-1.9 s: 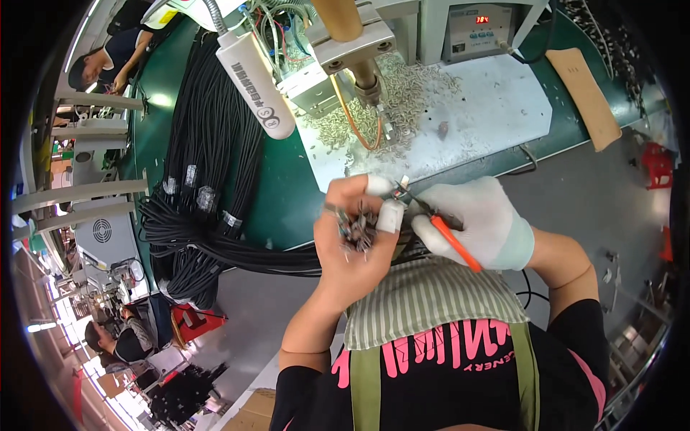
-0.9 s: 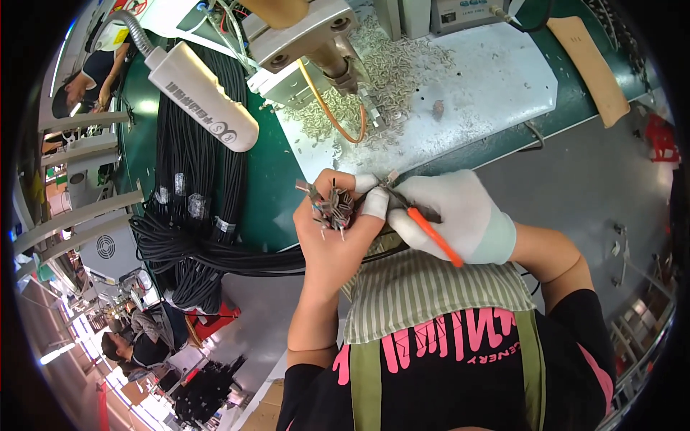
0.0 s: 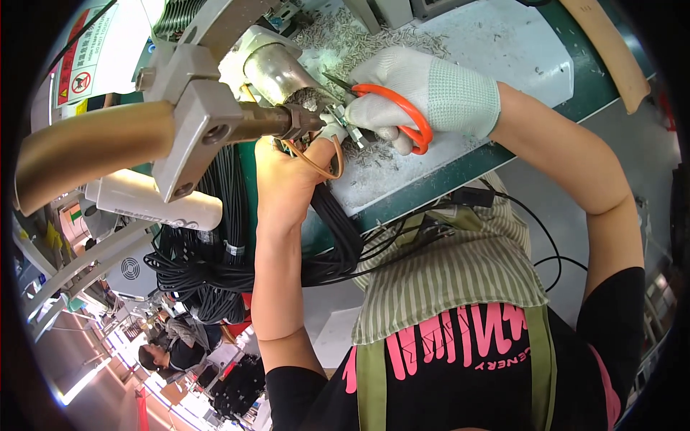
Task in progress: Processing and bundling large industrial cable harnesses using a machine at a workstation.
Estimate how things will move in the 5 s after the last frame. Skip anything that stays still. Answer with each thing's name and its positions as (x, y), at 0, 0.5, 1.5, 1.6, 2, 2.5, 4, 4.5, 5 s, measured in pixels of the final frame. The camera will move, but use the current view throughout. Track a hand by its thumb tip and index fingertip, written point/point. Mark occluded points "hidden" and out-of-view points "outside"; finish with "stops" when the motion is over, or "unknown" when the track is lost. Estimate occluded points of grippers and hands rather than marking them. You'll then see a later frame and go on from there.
orange-handled scissors: (386, 97) (385, 100) (478, 229) (467, 213) (437, 205) (439, 211) (482, 228) (436, 244) (437, 237)
bundle of black cables with metal plugs: (345, 242) (346, 242) (341, 267) (344, 265) (349, 272) (348, 277) (278, 297) (273, 302) (282, 299)
single black cable with metal plug: (334, 119) (339, 120) (387, 171) (387, 171) (387, 171) (387, 171) hidden hidden hidden
left hand: (332, 136)/(325, 136) (333, 144)/(325, 130) (281, 191)/(269, 173) (282, 191)/(271, 172) (296, 201)/(287, 184) (316, 205)/(308, 188) (414, 277)/(435, 265) (369, 224)/(353, 211) (383, 225)/(363, 213)
right hand: (357, 119)/(387, 127) (359, 124)/(391, 134) (470, 214)/(468, 205) (463, 204)/(457, 195) (443, 191)/(437, 183) (445, 206)/(447, 199) (450, 269)/(469, 274) (424, 218)/(422, 204) (414, 241)/(419, 228)

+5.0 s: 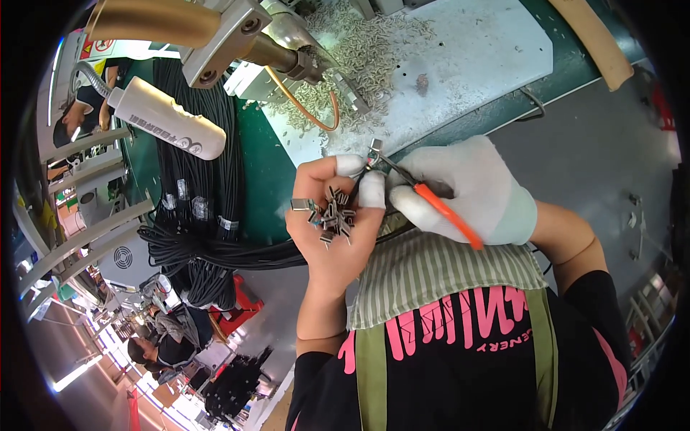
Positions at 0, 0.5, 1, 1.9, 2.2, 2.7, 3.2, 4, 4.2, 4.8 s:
orange-handled scissors: (429, 196) (447, 132) (382, 69) (380, 72) (455, 108) (432, 148) (440, 196) (463, 131) (458, 147) (438, 191)
bundle of black cables with metal plugs: (272, 256) (335, 231) (335, 211) (337, 215) (330, 229) (261, 259) (262, 258) (275, 254) (275, 256) (260, 257)
single black cable with metal plug: (365, 169) (330, 137) (330, 90) (338, 93) (411, 154) hidden hidden hidden hidden hidden
single black cable with metal plug: hidden hidden hidden hidden hidden (384, 180) (385, 164) hidden hidden (379, 195)
left hand: (376, 183)/(356, 169) (329, 143)/(324, 137) (328, 107)/(323, 109) (331, 118)/(318, 100) (326, 164)/(322, 143) (385, 203)/(375, 158) (374, 186)/(361, 146) (400, 200)/(408, 163) (398, 211)/(414, 185) (382, 200)/(359, 182)
right hand: (406, 199)/(411, 189) (406, 140)/(420, 148) (351, 85)/(383, 99) (354, 90)/(388, 105) (434, 117)/(451, 106) (403, 170)/(408, 169) (421, 158)/(435, 152) (428, 163)/(447, 184) (427, 172)/(450, 197) (410, 190)/(416, 174)

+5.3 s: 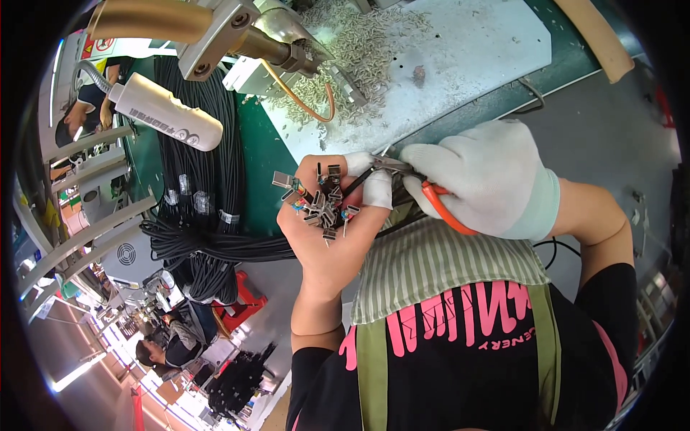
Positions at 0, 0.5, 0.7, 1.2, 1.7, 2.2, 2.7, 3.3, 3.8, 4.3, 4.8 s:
orange-handled scissors: (430, 192) (413, 197) (412, 196) (422, 193) (407, 193) (430, 98) (371, 55) (373, 63) (431, 88) (415, 141) (436, 132)
bundle of black cables with metal plugs: (264, 248) (265, 243) (268, 243) (274, 244) (270, 247) (331, 220) (336, 204) (339, 211) (334, 221) (260, 243) (267, 239)
single black cable with metal plug: (360, 179) (349, 174) (357, 156) (373, 178) (361, 161) (315, 118) (327, 83) (334, 91) (380, 136) hidden hidden
left hand: (379, 182)/(351, 167) (365, 172)/(340, 154) (366, 168)/(339, 149) (378, 181)/(354, 163) (368, 179)/(342, 161) (313, 134)/(309, 141) (321, 102)/(317, 103) (324, 110)/(308, 94) (301, 145)/(302, 144) (368, 178)/(367, 160) (376, 196)/(387, 163)
right hand: (428, 176)/(424, 162) (391, 195)/(393, 188) (397, 186)/(398, 180) (406, 185)/(405, 176) (404, 181)/(403, 168) (395, 112)/(410, 120) (341, 79)/(374, 92) (340, 86)/(375, 99) (410, 95)/(429, 92) (392, 161)/(404, 155) (407, 160)/(430, 177)

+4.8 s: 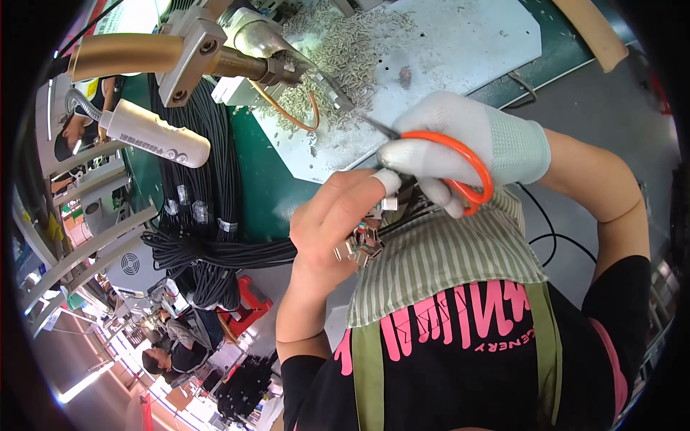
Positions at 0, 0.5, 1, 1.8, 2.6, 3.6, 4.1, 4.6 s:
orange-handled scissors: (431, 139) (417, 184) (426, 209) (425, 176) (363, 63) (438, 99) (437, 138) (413, 190)
bundle of black cables with metal plugs: (264, 254) (263, 259) (262, 264) (267, 256) (336, 214) (330, 227) (272, 258) (268, 255)
single black cable with metal plug: hidden (366, 174) (358, 173) (340, 150) (318, 89) (386, 149) hidden hidden
left hand: (373, 206)/(382, 173) (360, 191)/(338, 169) (365, 190)/(333, 177) (334, 161)/(326, 155) (317, 108)/(311, 103) (302, 161)/(304, 152) (380, 198)/(370, 173) (362, 202)/(346, 175)
right hand: (402, 170)/(427, 186) (395, 188)/(394, 167) (407, 215)/(417, 201) (394, 182)/(399, 181) (328, 84)/(365, 101) (413, 110)/(431, 99) (409, 180)/(430, 184) (395, 176)/(391, 159)

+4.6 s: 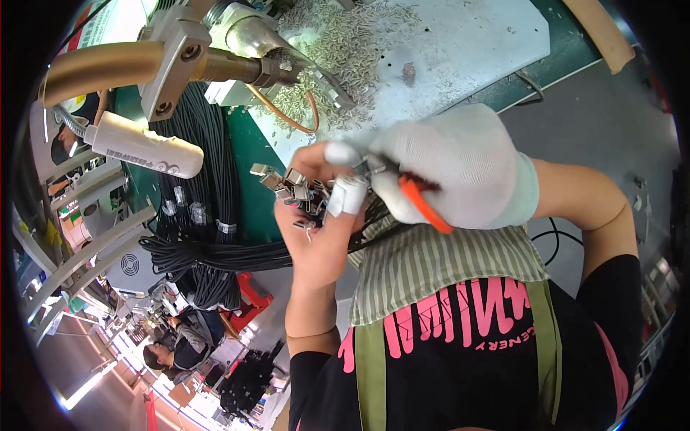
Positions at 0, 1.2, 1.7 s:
orange-handled scissors: (411, 189) (417, 189) (369, 62)
bundle of black cables with metal plugs: (264, 256) (265, 254) (335, 215)
single black cable with metal plug: (363, 169) (366, 158) (318, 84)
left hand: (358, 201)/(341, 174) (359, 163)/(341, 158) (312, 99)/(309, 105)
right hand: (392, 174)/(388, 158) (395, 191)/(404, 186) (333, 77)/(368, 96)

